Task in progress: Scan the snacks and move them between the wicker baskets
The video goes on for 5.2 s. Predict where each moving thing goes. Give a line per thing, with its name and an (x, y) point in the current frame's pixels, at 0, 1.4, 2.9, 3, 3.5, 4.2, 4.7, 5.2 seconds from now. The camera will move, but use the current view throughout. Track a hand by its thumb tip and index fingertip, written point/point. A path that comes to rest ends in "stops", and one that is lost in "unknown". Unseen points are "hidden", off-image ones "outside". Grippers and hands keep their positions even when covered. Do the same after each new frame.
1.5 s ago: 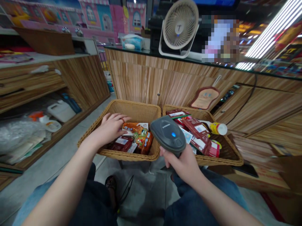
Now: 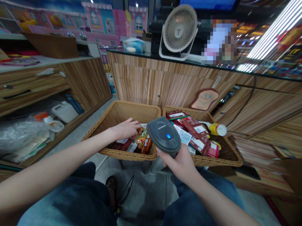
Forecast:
gray barcode scanner: (164, 135) (153, 140) (170, 132) (169, 132) (166, 133) (163, 135) (155, 141) (152, 142)
dark red snack packet: (121, 144) (136, 119) (194, 120) stops
orange snack bar: (134, 128) (134, 128) (134, 128) (134, 128) (134, 128) (129, 117) (125, 114) (123, 114)
right hand: (157, 150)/(162, 156) (152, 154)/(153, 154) (163, 147)/(165, 151) (162, 146)/(164, 151) (159, 147)/(165, 153) (158, 149)/(163, 154) (153, 154)/(153, 153) (151, 156)/(150, 152)

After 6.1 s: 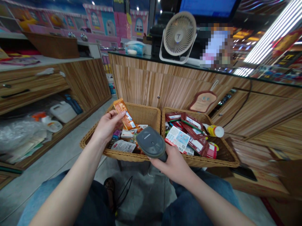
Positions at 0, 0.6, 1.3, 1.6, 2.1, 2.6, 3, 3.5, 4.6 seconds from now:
gray barcode scanner: (151, 144) (152, 154) (164, 138) (161, 139) (161, 139) (157, 141) (150, 146) (148, 147) (153, 155)
orange snack bar: (125, 114) (167, 114) (180, 128) stops
pink and blue candy bottle: (117, 134) (117, 134) (117, 134) (117, 134) (118, 136) (126, 124) (126, 124) (127, 124) (164, 122)
left hand: (128, 113)/(123, 115) (172, 111)/(165, 114) (129, 124)/(128, 117) (116, 140)/(121, 130) (116, 145)/(121, 134) (127, 134)/(127, 113) (128, 132)/(128, 112) (128, 133)/(129, 113) (157, 131)/(157, 108)
right hand: (151, 157)/(149, 154) (152, 172)/(159, 165) (159, 152)/(160, 151) (157, 153)/(158, 151) (157, 154)/(158, 152) (154, 155)/(154, 152) (149, 160)/(149, 157) (148, 161)/(149, 158) (152, 171)/(159, 162)

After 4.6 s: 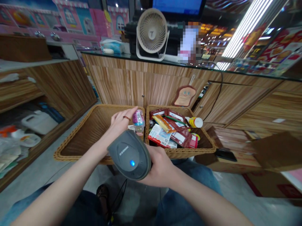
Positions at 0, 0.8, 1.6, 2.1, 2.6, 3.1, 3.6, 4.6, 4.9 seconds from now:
gray barcode scanner: (130, 155) (145, 141) (149, 135) (149, 134) (146, 134) (143, 136) (140, 137) (136, 141) (136, 144)
pink and blue candy bottle: (139, 121) (201, 142) stops
hand-shaped candy pack: (122, 141) (122, 141) (122, 141) (119, 133) (115, 123) (113, 127) (114, 120) (117, 118) (137, 109)
left hand: (139, 130)/(137, 107) (133, 104)/(136, 101) (116, 142)/(124, 136) unknown
right hand: (127, 171)/(136, 162) (140, 156)/(145, 153) (142, 148)/(144, 147) (142, 148)/(144, 147) (140, 148)/(141, 146) (138, 150)/(140, 149) (137, 150)/(139, 149) (136, 156)/(135, 151) (134, 161)/(137, 152)

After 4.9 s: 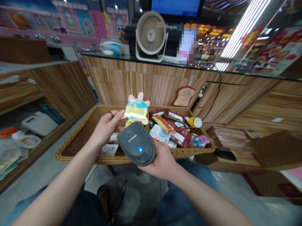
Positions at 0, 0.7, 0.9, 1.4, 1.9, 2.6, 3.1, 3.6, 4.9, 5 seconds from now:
gray barcode scanner: (136, 144) (146, 140) (151, 135) (149, 132) (148, 133) (139, 136) (133, 142) (132, 142) (145, 133) (144, 133)
hand-shaped candy pack: (136, 109) (171, 111) (179, 112) stops
white printed snack packet: (109, 150) (109, 150) (109, 150) (109, 150) (107, 150) (116, 124) (118, 123) (117, 123) (178, 125) (178, 125)
left hand: (127, 111)/(124, 118) (163, 104)/(159, 107) (145, 109)/(141, 108) (117, 140)/(121, 137) (115, 145)/(114, 145) (104, 121)/(99, 121) (105, 120)/(100, 120) (105, 121)/(101, 120) (124, 127)/(125, 122) (123, 130)/(123, 125)
right hand: (135, 160)/(137, 152) (141, 155)/(145, 148) (143, 150)/(148, 147) (141, 146)/(147, 150) (141, 147)/(146, 151) (137, 150)/(138, 149) (133, 156)/(133, 153) (133, 156)/(133, 154) (140, 147)/(144, 148) (140, 147)/(144, 149)

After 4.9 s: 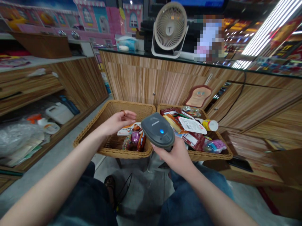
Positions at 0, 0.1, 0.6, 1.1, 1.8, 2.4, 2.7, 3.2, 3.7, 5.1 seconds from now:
gray barcode scanner: (158, 131) (157, 131) (157, 131) (157, 131) (155, 131) (150, 134) (149, 135) (147, 137) stops
clear tube of colorful candies: (126, 143) (126, 143) (126, 143) (125, 135) (122, 118) (121, 120) stops
right hand: (153, 145)/(157, 147) (152, 145)/(157, 147) (152, 145)/(153, 145) (152, 145)/(153, 144) (150, 145)/(156, 149) (147, 147)/(150, 146) (146, 148)/(148, 146) (145, 150)/(146, 149) stops

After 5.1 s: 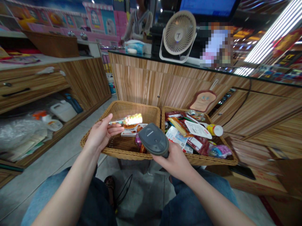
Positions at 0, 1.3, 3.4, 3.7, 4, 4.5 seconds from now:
gray barcode scanner: (154, 140) (155, 140) (169, 134) (168, 134) (165, 135) (159, 137)
clear tube of colorful candies: (129, 120) (127, 117) (169, 112) stops
purple plastic candy toy: (138, 139) (138, 139) (138, 139) (135, 130) (132, 119) (136, 121)
right hand: (152, 153)/(152, 151) (150, 151)/(152, 158) (161, 147)/(165, 151) (160, 147)/(164, 151) (158, 148)/(163, 154) (153, 149)/(157, 153)

